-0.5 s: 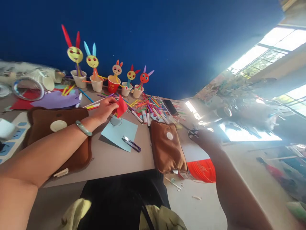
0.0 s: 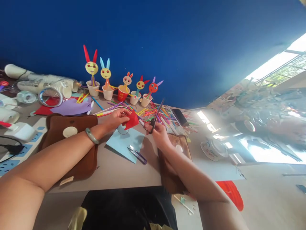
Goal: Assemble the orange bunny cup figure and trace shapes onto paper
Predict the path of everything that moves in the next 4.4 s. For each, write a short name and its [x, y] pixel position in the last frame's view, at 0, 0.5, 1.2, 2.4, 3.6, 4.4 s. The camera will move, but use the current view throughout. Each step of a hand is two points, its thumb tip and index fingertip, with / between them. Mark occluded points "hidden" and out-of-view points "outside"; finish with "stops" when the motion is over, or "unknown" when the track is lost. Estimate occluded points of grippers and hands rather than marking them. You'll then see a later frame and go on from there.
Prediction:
red paper piece: [132, 120] [135, 127] [137, 125] [130, 113] [127, 111] [130, 116]
black-handled scissors: [155, 119] [147, 123] [147, 123] [147, 126] [141, 130] [141, 130]
left hand: [130, 120]/[129, 115] [135, 126]/[136, 120] [136, 124]/[135, 123] [131, 115]/[126, 115] [129, 112]/[127, 115] [131, 117]/[129, 121]
right hand: [145, 124]/[146, 127] [137, 128]/[141, 131] [136, 129]/[138, 133] [139, 133]/[141, 130] [136, 136]/[145, 136] [136, 135]/[145, 137]

